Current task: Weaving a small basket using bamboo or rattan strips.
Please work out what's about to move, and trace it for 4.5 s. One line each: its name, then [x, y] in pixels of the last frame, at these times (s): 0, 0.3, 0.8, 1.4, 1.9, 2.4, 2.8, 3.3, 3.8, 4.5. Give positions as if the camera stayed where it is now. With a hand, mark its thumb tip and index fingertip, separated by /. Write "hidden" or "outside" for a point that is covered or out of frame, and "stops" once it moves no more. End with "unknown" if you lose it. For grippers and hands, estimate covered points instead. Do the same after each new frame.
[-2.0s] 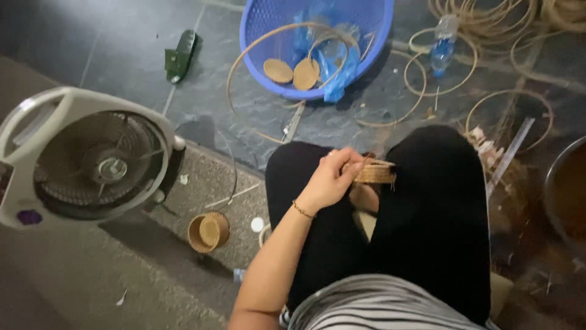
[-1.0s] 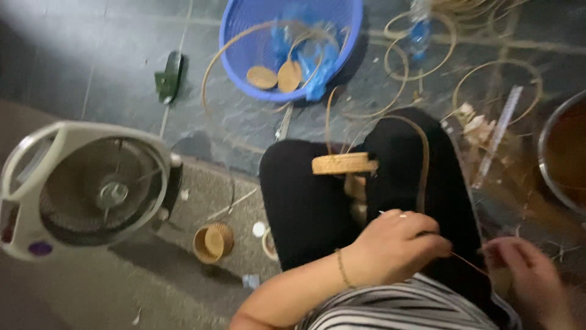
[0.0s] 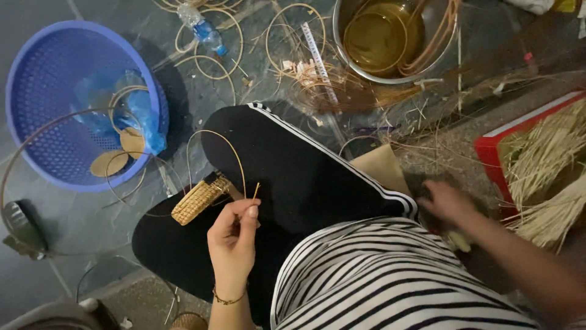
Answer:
small woven rattan basket: [198, 201] [198, 201] [198, 201] [198, 201] [198, 201] [198, 201] [198, 201] [198, 201] [198, 201] [226, 185]
thin rattan weaving strip: [231, 147] [231, 149] [224, 154] [235, 155] [220, 162] [235, 132] [236, 127] [238, 124] [237, 123] [215, 85]
dark-bladed knife: [455, 238] [424, 237] [300, 230] [403, 148] hidden hidden hidden hidden hidden hidden
metal needle: hidden hidden hidden hidden hidden hidden hidden hidden [257, 210] [234, 179]
left hand: [253, 208]/[258, 205] [263, 200]/[267, 195] [253, 216]/[260, 217] [265, 219]/[270, 212] [267, 220]/[268, 210] [248, 230]/[243, 220] [250, 228]/[244, 219] [251, 222]/[249, 214] [253, 217]/[257, 207] [207, 188]/[213, 187]
right hand: [420, 198]/[426, 187] [425, 193]/[436, 195] [291, 204]/[258, 177] [386, 124]/[381, 108] [308, 199]/[311, 203] [267, 209]/[259, 206] [268, 208]/[260, 205] [264, 207]/[257, 203] [258, 200]/[255, 197] [238, 138]/[234, 131]

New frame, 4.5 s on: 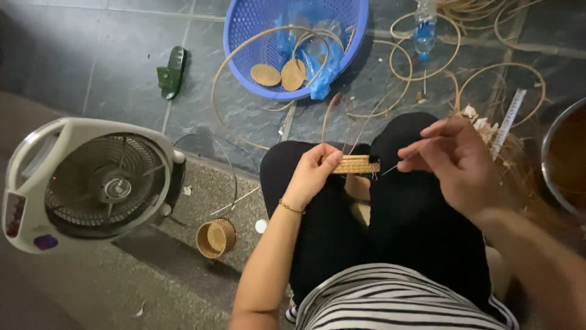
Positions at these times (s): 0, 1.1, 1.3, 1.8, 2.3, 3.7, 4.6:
small woven rattan basket: [353, 165] [360, 199] [368, 195] [387, 181] [383, 171] [388, 166] [327, 194]
thin rattan weaving strip: [455, 92] [432, 110] [451, 109] [384, 227] [395, 150] [327, 136] [349, 134]
left hand: [339, 156]/[341, 159] [349, 190]/[352, 182] [364, 185]/[365, 181] [377, 180]/[379, 176] [370, 179]/[377, 176] [376, 171]/[380, 165] [367, 207]/[366, 191]
right hand: [428, 144]/[427, 136] [391, 189]/[390, 179] [400, 181]/[398, 183] [412, 161]/[414, 175] [416, 116]/[407, 129] [386, 163]/[385, 163] [370, 202]/[367, 173]

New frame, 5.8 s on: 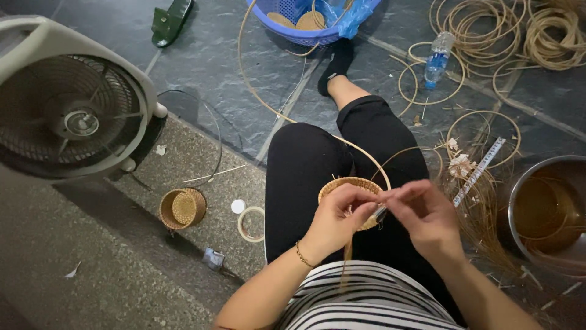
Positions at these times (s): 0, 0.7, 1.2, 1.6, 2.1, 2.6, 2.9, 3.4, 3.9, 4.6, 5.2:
small woven rattan basket: [352, 200] [355, 205] [354, 212] [379, 202] [385, 202] [386, 200] [391, 203] [392, 199] [382, 200] [391, 196] [394, 197]
thin rattan weaving strip: [412, 149] [392, 148] [398, 134] [405, 150] [457, 158] [453, 171] [397, 242] [412, 231] [353, 237] [387, 120] [384, 120]
metal needle: hidden [402, 187] [365, 174] [423, 189] [389, 200] hidden hidden hidden hidden hidden hidden
left hand: [374, 208]/[377, 200] [353, 236]/[348, 189] [349, 234]/[345, 227] [375, 194]/[373, 193] [380, 200]/[381, 196] [384, 193]/[388, 190] [383, 198]/[389, 194] [376, 201]/[382, 198] [378, 204]/[381, 200] [379, 190]/[383, 187] [384, 194]/[388, 192]
right hand: [393, 204]/[395, 198] [431, 186]/[428, 171] [395, 163]/[391, 160] [466, 170]/[462, 164] [413, 204]/[417, 198] [398, 208]/[403, 205] [395, 186]/[383, 174] [405, 163]/[391, 174] [391, 201]/[384, 200] [432, 168]/[422, 162] [400, 195]/[398, 201]

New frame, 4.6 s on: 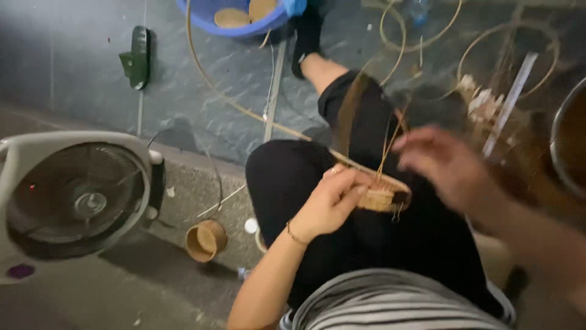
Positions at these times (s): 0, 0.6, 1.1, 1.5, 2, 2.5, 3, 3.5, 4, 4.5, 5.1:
thin rattan weaving strip: [353, 105] [361, 97] [410, 161] [432, 250] [423, 235] [414, 168] [392, 116] [400, 186] [432, 150] [399, 170] [389, 263]
left hand: [363, 189]/[368, 185] [368, 194]/[373, 191] [358, 203]/[366, 201] [365, 195]/[373, 196] [369, 215]/[368, 211] [366, 212]/[368, 210] [369, 189]/[380, 187] [369, 195]/[376, 197] [365, 204]/[371, 201] [372, 195]/[376, 192] [373, 234]/[374, 229]
right hand: [420, 149]/[406, 144] [398, 180]/[397, 186] [415, 123]/[406, 136] [377, 173]/[368, 183] [376, 212]/[364, 210] [408, 128]/[405, 129] [401, 190]/[404, 182] [385, 177]/[380, 174] [408, 142]/[405, 151] [417, 136]/[410, 149] [388, 160]/[382, 178]

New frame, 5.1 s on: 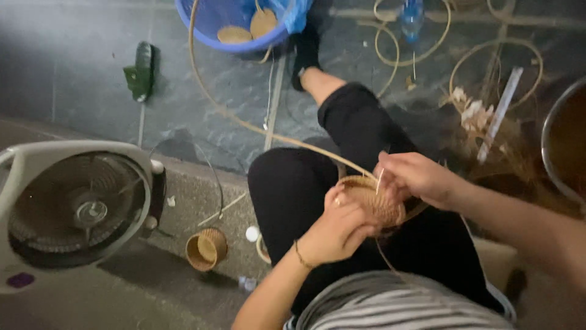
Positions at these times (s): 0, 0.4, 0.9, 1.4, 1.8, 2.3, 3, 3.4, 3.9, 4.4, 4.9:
small woven rattan basket: [371, 200] [372, 198] [388, 202] [382, 202] [381, 225] [377, 233] [382, 235] [384, 236] [385, 237] [384, 236] [386, 232]
thin rattan weaving strip: [389, 261] [409, 165] [400, 153] stops
black binder clip: [389, 201] [389, 201] [412, 222] [418, 198] [409, 221] [403, 235] [426, 236] [403, 231] [409, 231] [416, 232] [433, 235]
left hand: [372, 233]/[373, 228] [379, 232]/[366, 203] [376, 208]/[377, 197] [353, 187]/[353, 188] [346, 203]/[346, 206] [350, 214]/[344, 201] [368, 228]/[365, 217] [382, 262]/[377, 220] [379, 263]/[379, 234] [381, 261]/[383, 231] [376, 251]/[382, 225]
right hand: [386, 162]/[381, 179] [396, 151]/[400, 161] [390, 175]/[384, 184] [420, 158]/[396, 166] [421, 201]/[399, 199] [382, 221]/[379, 207] [392, 218]/[382, 207] [400, 221]/[390, 209] [398, 222]/[388, 209] [396, 223]/[387, 209] [408, 202]/[395, 210]

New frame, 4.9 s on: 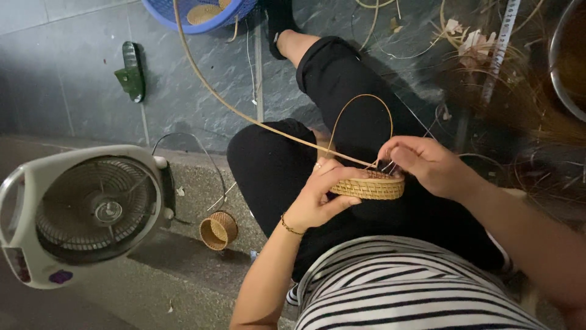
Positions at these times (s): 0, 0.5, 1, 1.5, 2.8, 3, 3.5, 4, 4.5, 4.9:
small woven rattan basket: [368, 184] [367, 184] [366, 184] [362, 181] [378, 194] [378, 197] [387, 167] stops
thin rattan weaving strip: [368, 95] [368, 95] [368, 95] [368, 95] [368, 95] [339, 87] [391, 125] [400, 123] [394, 126] [407, 138]
black binder clip: [385, 167] [380, 166] [368, 165] [388, 179] hidden hidden hidden hidden hidden hidden
left hand: [360, 205]/[363, 178] [360, 204]/[362, 176] [358, 201]/[359, 175] [354, 193]/[355, 170] [359, 196]/[357, 192] [360, 197]/[359, 197] [379, 163]/[375, 161] [382, 159]/[380, 156] [381, 159]/[380, 157] [371, 162]/[375, 160]
right hand: [391, 152]/[381, 164] [384, 154]/[376, 164] [374, 160]/[367, 160] [384, 165]/[381, 175] [381, 167]/[378, 162] [374, 191]/[372, 191] [468, 98]/[459, 102] [401, 166]/[404, 149] [400, 174]/[392, 162] [401, 105]/[408, 123]

